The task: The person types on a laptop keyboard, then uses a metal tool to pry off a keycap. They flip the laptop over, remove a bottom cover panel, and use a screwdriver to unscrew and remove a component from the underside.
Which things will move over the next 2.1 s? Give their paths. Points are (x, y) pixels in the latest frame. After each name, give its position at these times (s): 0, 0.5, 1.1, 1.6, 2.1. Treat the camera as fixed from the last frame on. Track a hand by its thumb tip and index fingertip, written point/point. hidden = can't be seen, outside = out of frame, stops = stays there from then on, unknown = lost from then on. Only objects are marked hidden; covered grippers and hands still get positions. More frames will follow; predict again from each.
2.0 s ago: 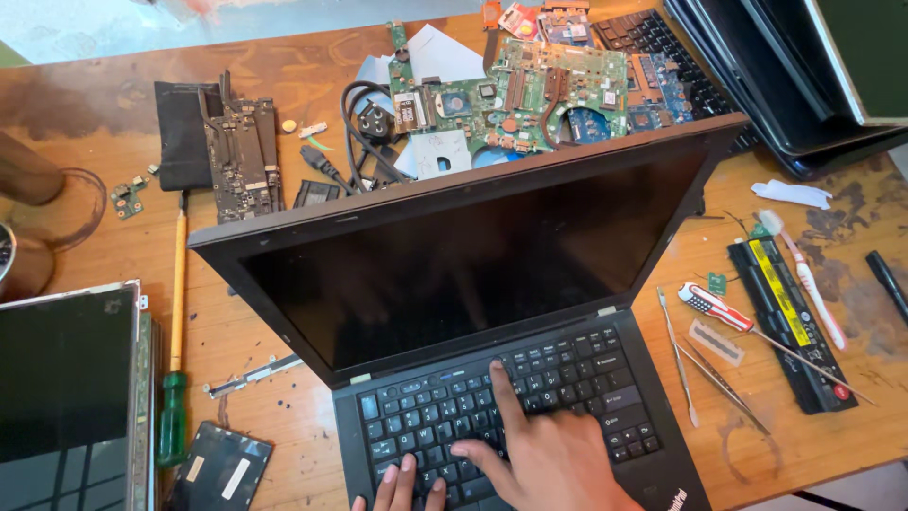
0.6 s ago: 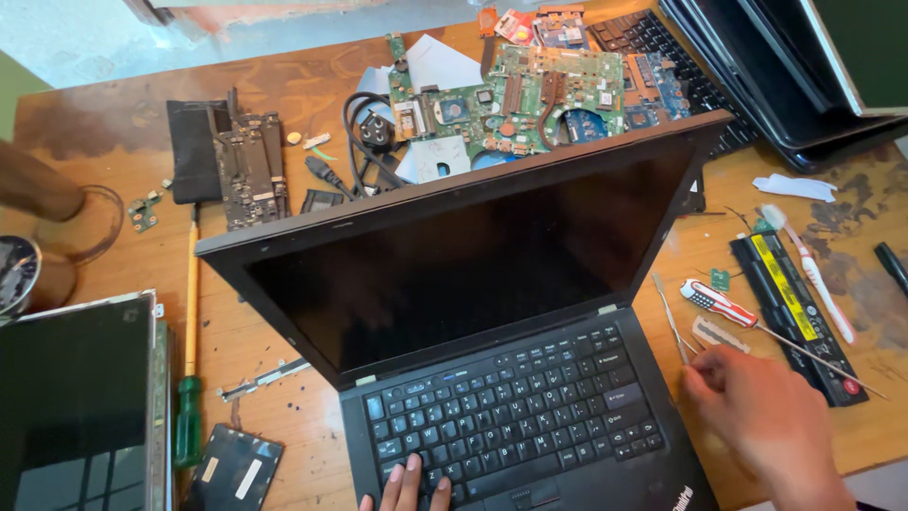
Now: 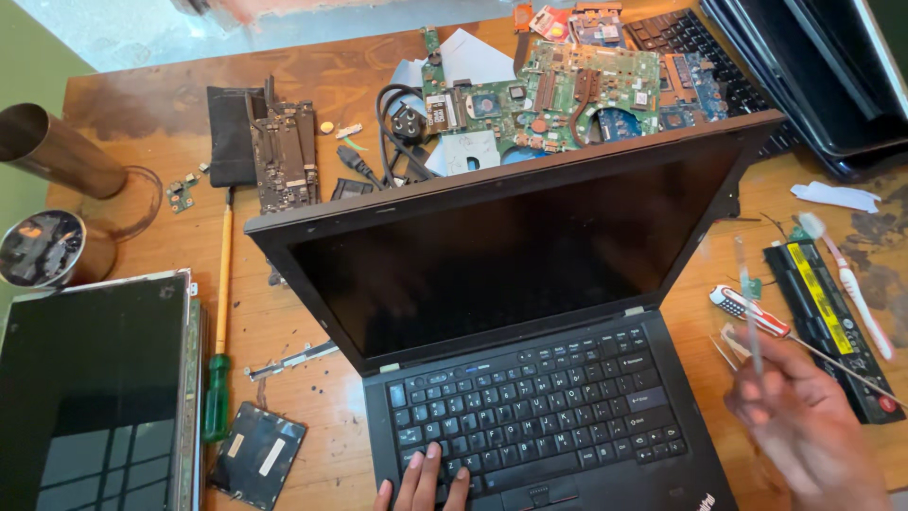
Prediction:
thin metal pry tool: (753, 341) (662, 395) (599, 394) (601, 389) (605, 388)
right hand: (766, 383)/(744, 344) (598, 400)/(600, 390) (550, 382)/(555, 381) (547, 380)/(555, 377) (552, 379)/(557, 374)

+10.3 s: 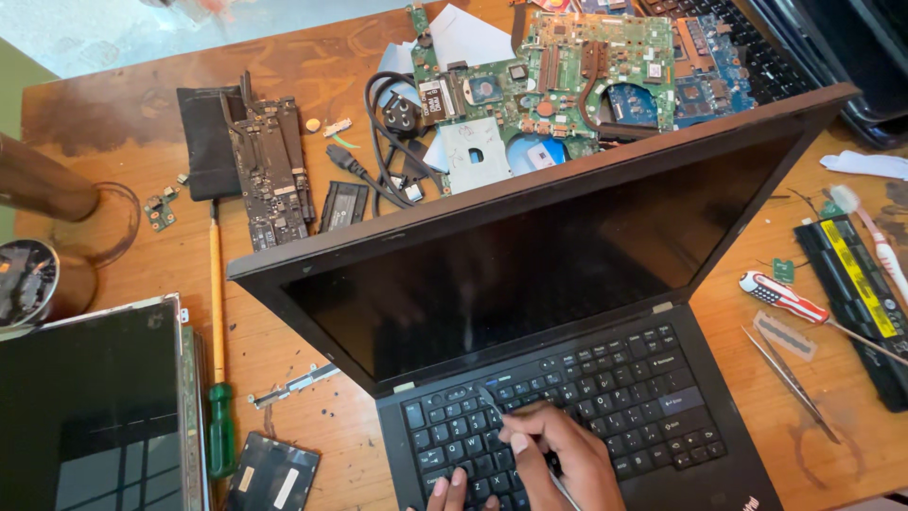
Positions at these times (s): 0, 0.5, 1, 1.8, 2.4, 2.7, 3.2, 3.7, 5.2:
black ThinkPad laptop: (533, 341) (533, 341) (533, 341) (533, 341) (533, 341) (533, 341) (533, 341) (533, 341) (543, 409)
thin metal pry tool: (536, 457) (510, 473) (517, 474) (513, 495) (494, 487) (497, 500) outside outside (861, 364)
right hand: (520, 433)/(512, 425) (499, 447)/(489, 437) (501, 440)/(489, 426) (491, 450)/(482, 431) (484, 456)/(472, 435) (479, 457)/(470, 441) (712, 417)/(714, 397) (752, 395)/(754, 369) (747, 449)/(719, 442)

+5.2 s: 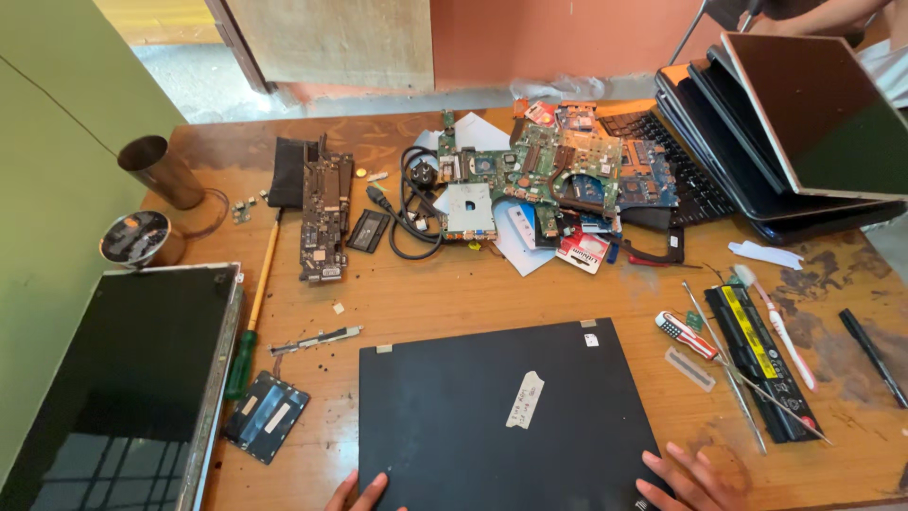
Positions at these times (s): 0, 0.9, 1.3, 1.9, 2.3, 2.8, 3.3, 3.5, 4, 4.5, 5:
black ThinkPad laptop: (504, 423) (525, 351) (515, 324) (495, 359) (504, 400) (504, 403) (501, 400) (501, 400) (504, 388) (505, 386) (503, 380)
left hand: (399, 499)/(394, 488) (345, 409)/(336, 343) (332, 361)/(344, 324) (366, 361)/(362, 353) (381, 396)/(369, 411) (388, 388)/(359, 428) (391, 429)/(362, 430) (421, 486)/(357, 426) (452, 498)/(371, 431) (450, 501)/(381, 434) (328, 423)/(263, 387)
right hand: (677, 480)/(651, 467) (708, 359)/(709, 317) (706, 327)/(687, 283) (644, 343)/(635, 333) (633, 372)/(636, 383) (603, 367)/(642, 390) (622, 369)/(643, 383) (617, 402)/(646, 382) (602, 454)/(637, 365) (613, 448)/(637, 365) (626, 441)/(643, 376)

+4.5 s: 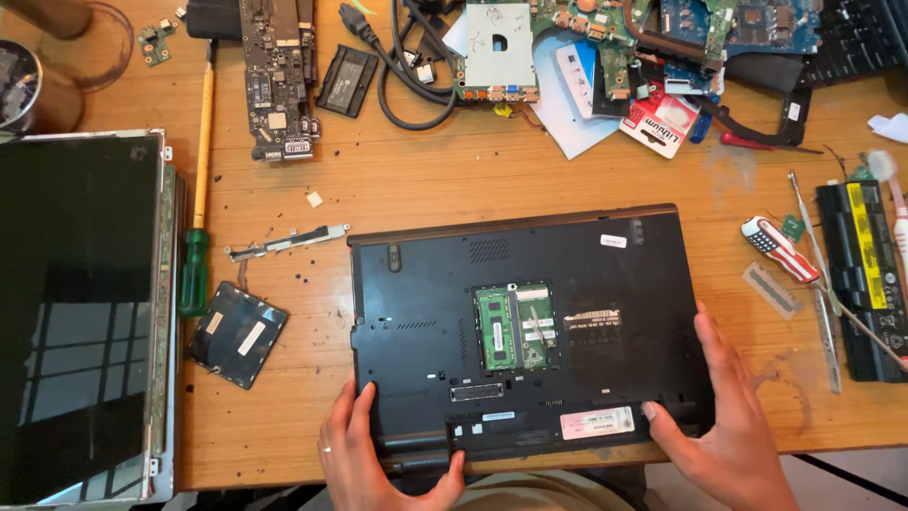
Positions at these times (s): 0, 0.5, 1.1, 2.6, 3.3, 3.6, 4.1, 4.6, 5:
small black cover panel: (237, 335) (237, 335) (214, 350) (497, 453) (538, 443) (522, 357) (513, 347) (512, 341) (499, 333)
left hand: (451, 454)/(365, 388) (299, 372)/(203, 339) (194, 377)/(191, 373) (444, 457)/(425, 436) (519, 473)/(504, 431) (463, 385)/(461, 345) (474, 352)/(475, 302) (472, 340)/(473, 293) (475, 337)/(461, 283)
right hand: (652, 407)/(706, 315) (676, 413)/(711, 327) (672, 405)/(695, 346) (560, 496)/(546, 433) (592, 448)/(595, 388) (569, 354)/(570, 327) (544, 331)/(537, 306) (529, 343)/(531, 288) (518, 339)/(518, 281)

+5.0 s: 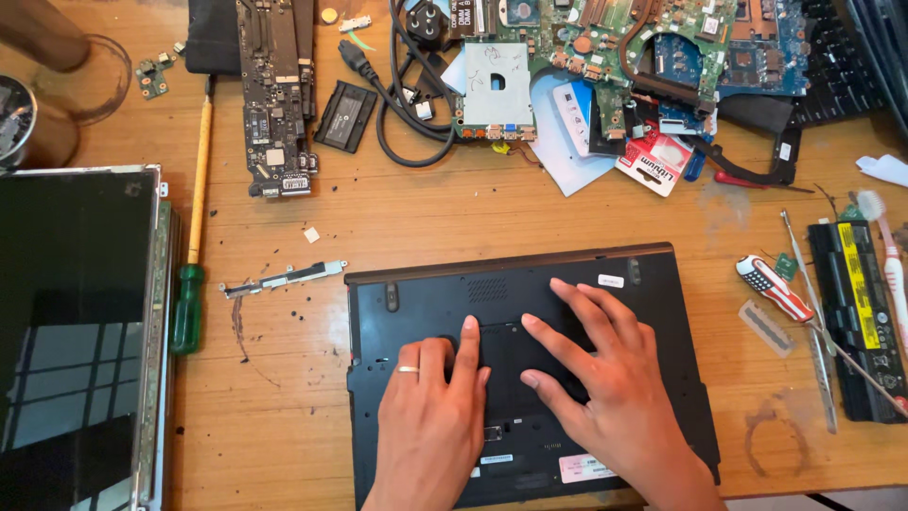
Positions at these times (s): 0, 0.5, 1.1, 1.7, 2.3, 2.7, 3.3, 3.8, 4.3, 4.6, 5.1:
small black cover panel: (504, 363) (503, 360) (504, 359) (503, 388) (522, 374) (516, 376) (503, 371) (500, 369) (495, 359) (501, 373) (510, 386)
left hand: (485, 377)/(471, 323) (485, 374)/(471, 323) (484, 372)/(471, 322) (485, 395)/(470, 357) (474, 385)/(479, 371) (475, 385)/(481, 361) (472, 376)/(477, 358) (468, 372)/(473, 353) (476, 351)/(465, 323) (482, 391)/(472, 344) (488, 394)/(478, 344)
right hand: (529, 380)/(529, 322) (527, 381)/(530, 319) (530, 373)/(530, 315) (526, 388)/(537, 342) (546, 361)/(544, 339) (544, 358)/(539, 345) (526, 352)/(525, 343) (525, 353)/(526, 344) (511, 349)/(517, 339) (519, 344)/(522, 326) (530, 349)/(537, 344)

